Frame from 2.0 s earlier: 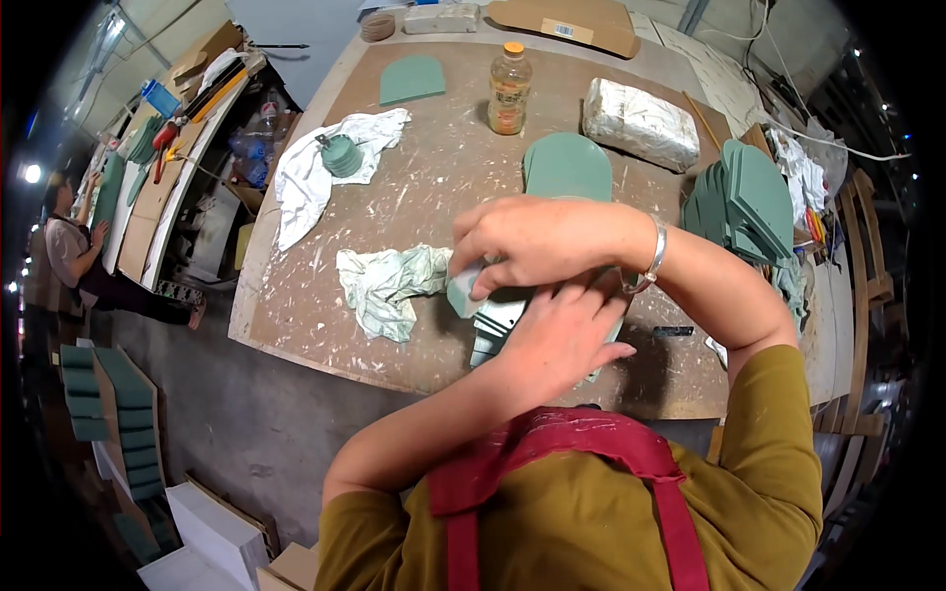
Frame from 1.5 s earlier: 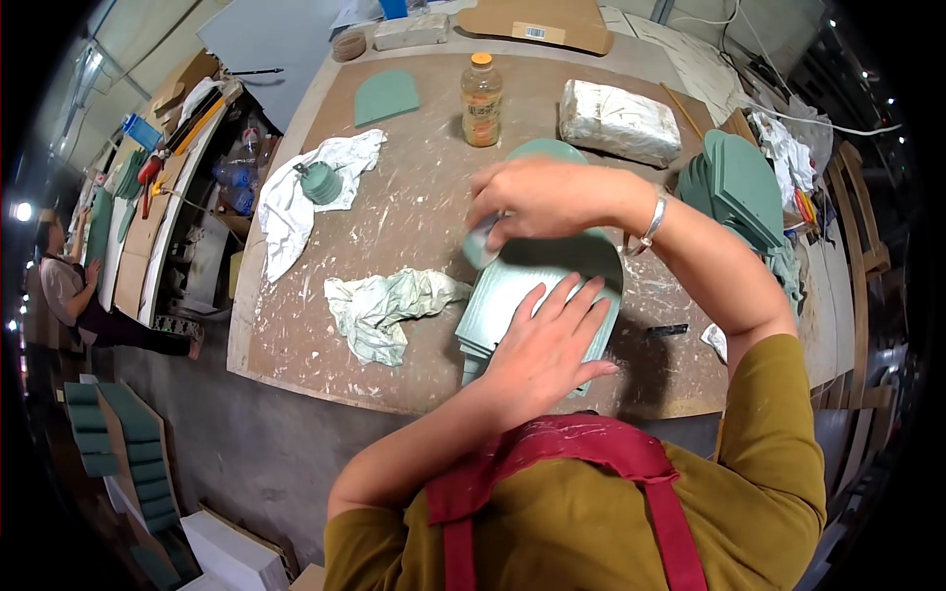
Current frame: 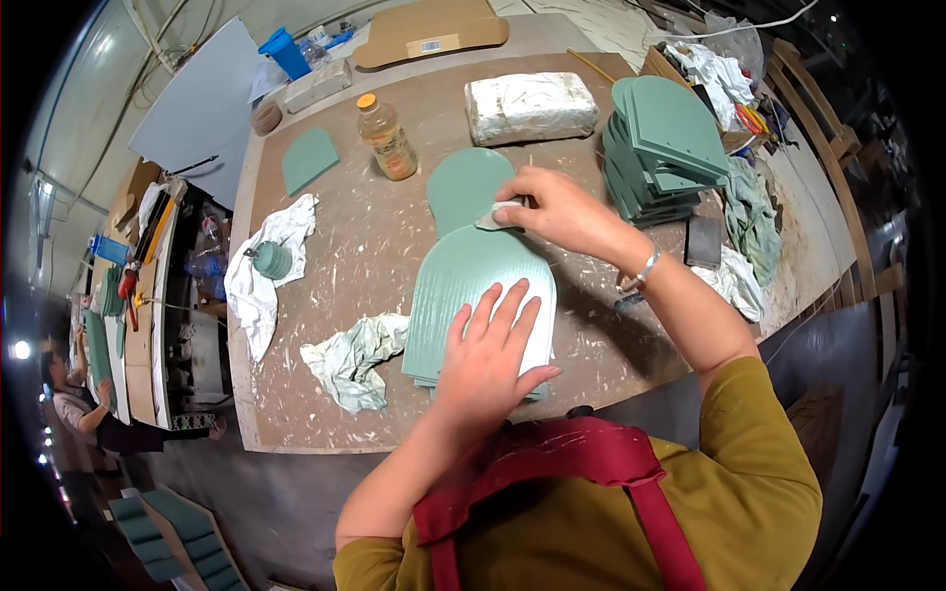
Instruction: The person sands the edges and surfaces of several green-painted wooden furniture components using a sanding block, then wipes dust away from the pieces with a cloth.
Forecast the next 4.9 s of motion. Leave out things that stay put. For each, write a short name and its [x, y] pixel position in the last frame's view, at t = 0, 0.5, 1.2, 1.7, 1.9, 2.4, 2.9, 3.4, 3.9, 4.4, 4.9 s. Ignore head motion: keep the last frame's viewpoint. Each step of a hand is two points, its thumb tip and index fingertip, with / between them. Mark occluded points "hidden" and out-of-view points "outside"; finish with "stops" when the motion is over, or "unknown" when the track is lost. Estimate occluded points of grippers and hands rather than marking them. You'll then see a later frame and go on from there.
small green-and-white sanding block: [498, 216] [567, 240] [555, 245] [558, 269] [563, 330] [554, 382] [594, 378] [442, 409] [451, 407] [605, 402] [532, 244]
crumpled pale green-white cloth: [352, 359] [352, 359] [352, 359] [352, 359] [352, 359] [352, 359] [352, 359] [352, 359] [352, 359] [352, 359] [371, 357]
green arched wooden panel: [480, 303] [480, 303] [480, 303] [480, 303] [480, 303] [480, 303] [494, 312] [493, 328] [485, 341] stops
left hand: [551, 370]/[532, 302] [516, 346]/[510, 288] [476, 339]/[479, 285] [474, 338]/[477, 282] [473, 337]/[477, 283] [472, 335]/[478, 281] [481, 344]/[497, 279] [494, 342]/[515, 281] [498, 342]/[517, 281] [472, 331]/[493, 272] [350, 373]/[341, 357]
right hand: [502, 216]/[510, 205] [574, 250]/[579, 235] [565, 252]/[566, 237] [576, 281]/[563, 255] [581, 344]/[570, 309] [563, 402]/[563, 369] [588, 401]/[605, 371] [437, 421]/[451, 405] [443, 414]/[462, 402] [589, 408]/[621, 402] [544, 237]/[528, 240]

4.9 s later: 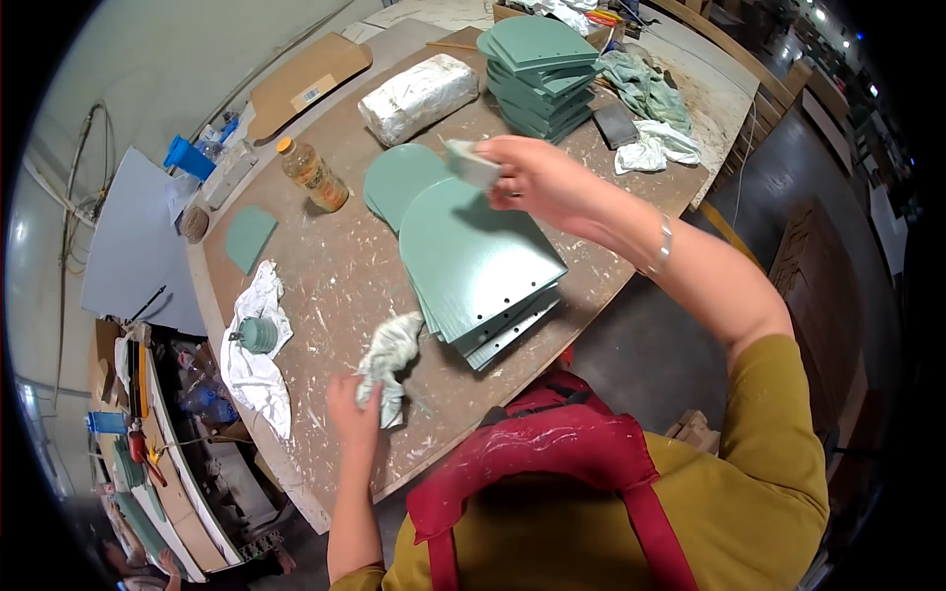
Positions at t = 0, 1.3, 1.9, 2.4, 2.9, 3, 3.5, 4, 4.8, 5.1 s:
small green-and-white sanding block: [471, 163] [441, 198] [442, 243] [439, 302] [432, 310] [432, 309] [420, 307] [416, 309] [429, 288] [553, 199]
crumpled pale green-white cloth: [389, 362] [383, 312] [389, 311] [404, 237] [412, 184] [426, 170] [454, 160] [510, 208] [392, 194] [380, 297]
left hand: [377, 392]/[362, 382] [388, 327]/[365, 301] [394, 303]/[380, 303] [424, 252]/[406, 236] [421, 181]/[402, 165] [432, 162]/[412, 151] [471, 156]/[454, 139] [535, 225]/[523, 200] [400, 170]/[385, 168] [369, 276]/[357, 272]
right hand: [477, 148]/[467, 164] [443, 177]/[428, 183] [450, 222]/[427, 221] [443, 299]/[443, 278] [438, 311]/[439, 288] [438, 308]/[439, 288] [424, 310]/[430, 289] [415, 316]/[427, 287] [439, 290]/[438, 271] [574, 191]/[546, 178]

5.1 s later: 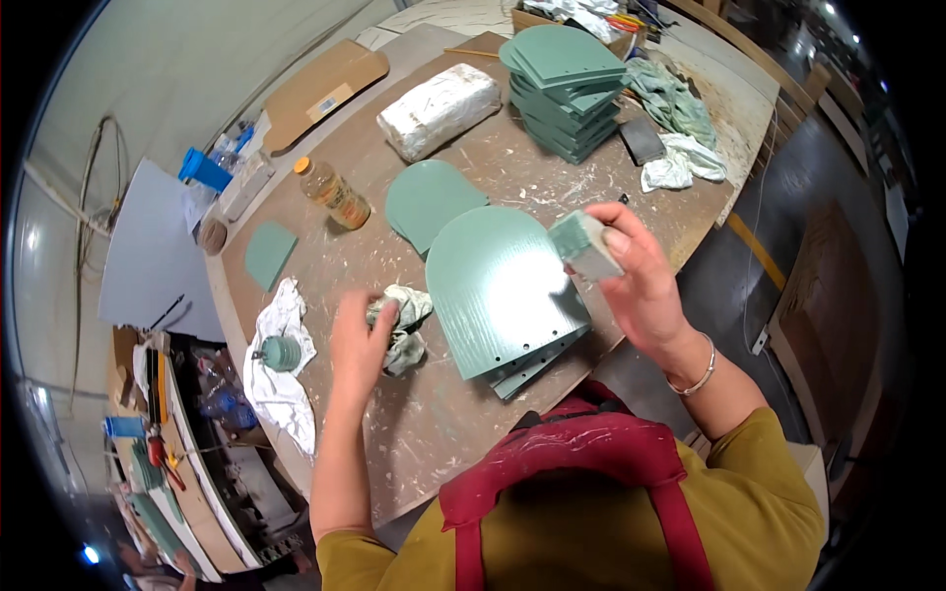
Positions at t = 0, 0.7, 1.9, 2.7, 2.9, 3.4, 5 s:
small green-and-white sanding block: [585, 245] [605, 180] [432, 301] [444, 272] [453, 216] [480, 183] [587, 243]
crumpled pale green-white cloth: [402, 325] [383, 340] stops
green arched wooden panel: [503, 290] [477, 270] [512, 290] [514, 279] [511, 269] [511, 269] [520, 272]
left hand: [391, 306]/[378, 300] [475, 322]/[447, 314] [586, 335]/[555, 277] [580, 340]/[552, 281] [579, 343]/[553, 283] [574, 344]/[548, 286] [523, 290]/[532, 243]
right hand: [608, 238]/[578, 220] [631, 166]/[599, 163] [444, 294]/[427, 288] [451, 266]/[434, 268] [458, 215]/[442, 216] [485, 182]/[473, 177] [592, 257]/[590, 232]

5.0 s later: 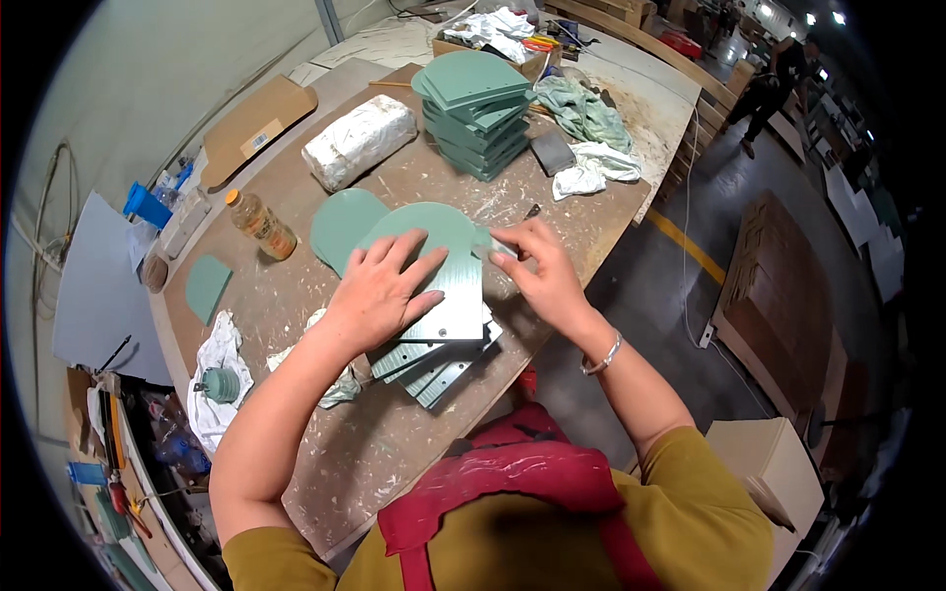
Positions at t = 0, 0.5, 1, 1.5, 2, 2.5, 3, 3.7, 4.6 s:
small green-and-white sanding block: [492, 247] [522, 323] [485, 358] [450, 369] [529, 319] [538, 240] [404, 200] [410, 226] [364, 377]
crumpled pale green-white cloth: [322, 365] [322, 365] [322, 365] [322, 365] [322, 365] [329, 356] [428, 310] [341, 340] [369, 265]
green arched wooden panel: [423, 275] [420, 274] [417, 299] [412, 302] [417, 287] stops
left hand: [435, 297]/[439, 252] [433, 295]/[435, 248] [448, 292]/[451, 246] [452, 287]/[438, 244] [446, 288]/[434, 242] [332, 385]/[303, 352] [410, 362]/[400, 310] [332, 384]/[325, 354] [383, 285]/[361, 262]
right hand: [497, 259]/[494, 236] [528, 340]/[527, 310] [487, 381]/[486, 345] [450, 385]/[452, 361] [518, 330]/[535, 314] [547, 246]/[543, 231] [412, 202]/[396, 214] [419, 211]/[410, 220] [371, 376]/[354, 350]

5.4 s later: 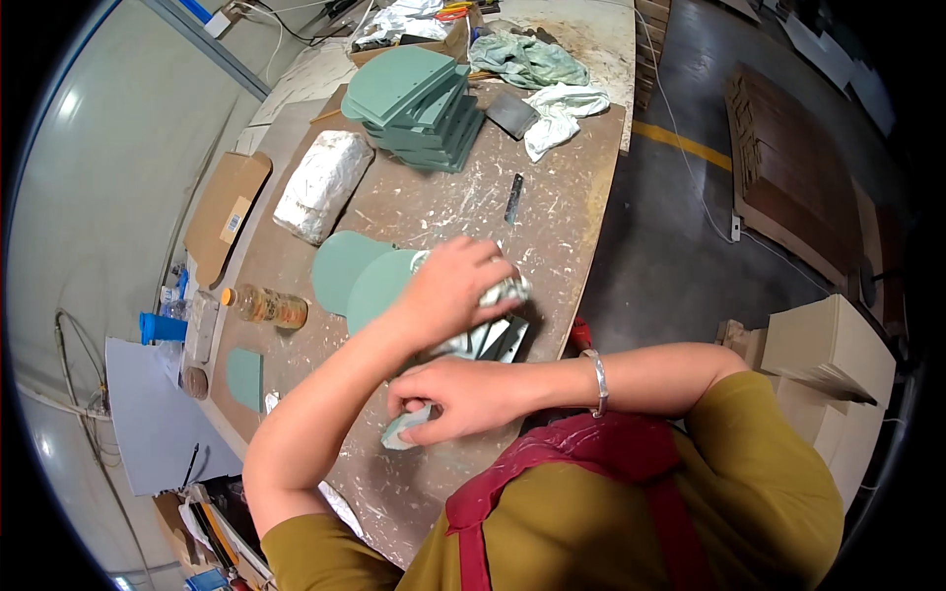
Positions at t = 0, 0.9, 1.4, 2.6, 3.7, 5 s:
small green-and-white sanding block: [405, 428] [400, 427] [404, 427] [467, 249] [514, 220] [404, 416]
crumpled pale green-white cloth: [480, 293] [347, 243] [423, 256] [364, 429] stops
green arched wooden panel: [414, 303] [414, 303] [414, 303] [421, 328] [351, 268] [339, 266]
left hand: [506, 303]/[503, 276] [368, 232]/[350, 223] [456, 259]/[434, 236] [365, 337]/[369, 350] [307, 281]/[308, 286] [531, 318]/[463, 288]
right hand: [409, 443]/[408, 418] [401, 442]/[405, 416] [404, 439]/[409, 415] [479, 228]/[459, 236] [529, 204]/[514, 214] [405, 407]/[403, 426]

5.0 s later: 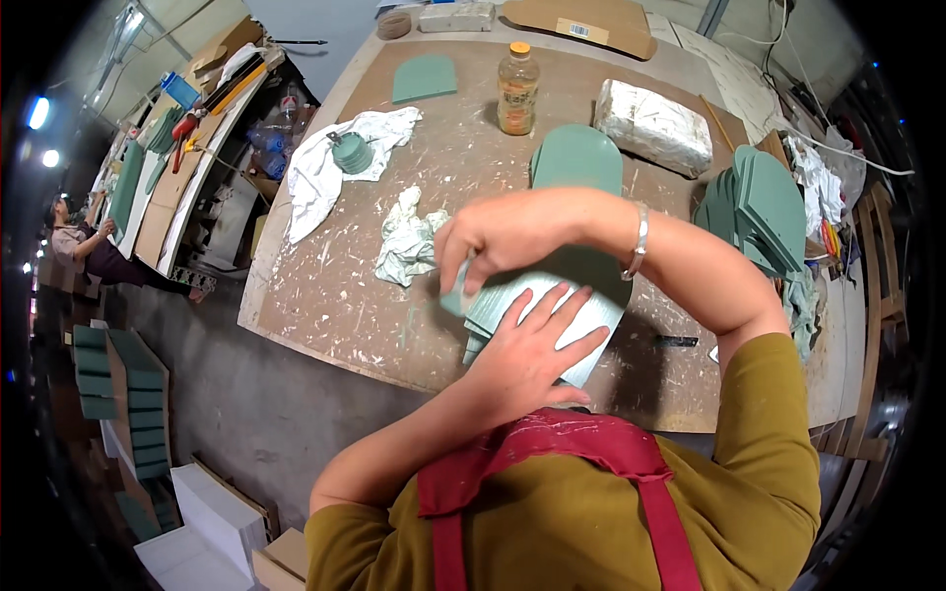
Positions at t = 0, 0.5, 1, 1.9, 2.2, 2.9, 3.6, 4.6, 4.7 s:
small green-and-white sanding block: [460, 293] [475, 281] [490, 259] [618, 234] [643, 245] [624, 312] [573, 416] [528, 390] [486, 368]
green arched wooden panel: [547, 307] [555, 302] [554, 296] [558, 286] [558, 286] [558, 286] [570, 289] [568, 309] [570, 310]
left hand: [581, 399]/[606, 329] [583, 405]/[605, 331] [577, 402]/[602, 333] [580, 396]/[601, 327] [558, 340]/[575, 280] [542, 327]/[568, 267] [564, 319]/[594, 268] [580, 334]/[616, 288] [581, 334]/[618, 289]
right hand: [472, 293]/[448, 292] [487, 283]/[465, 280] [499, 255]/[480, 248] [631, 240]/[626, 229] [654, 265]/[650, 244] [625, 334]/[631, 309] [571, 434]/[585, 411] [507, 388]/[532, 381] [477, 377]/[499, 365]

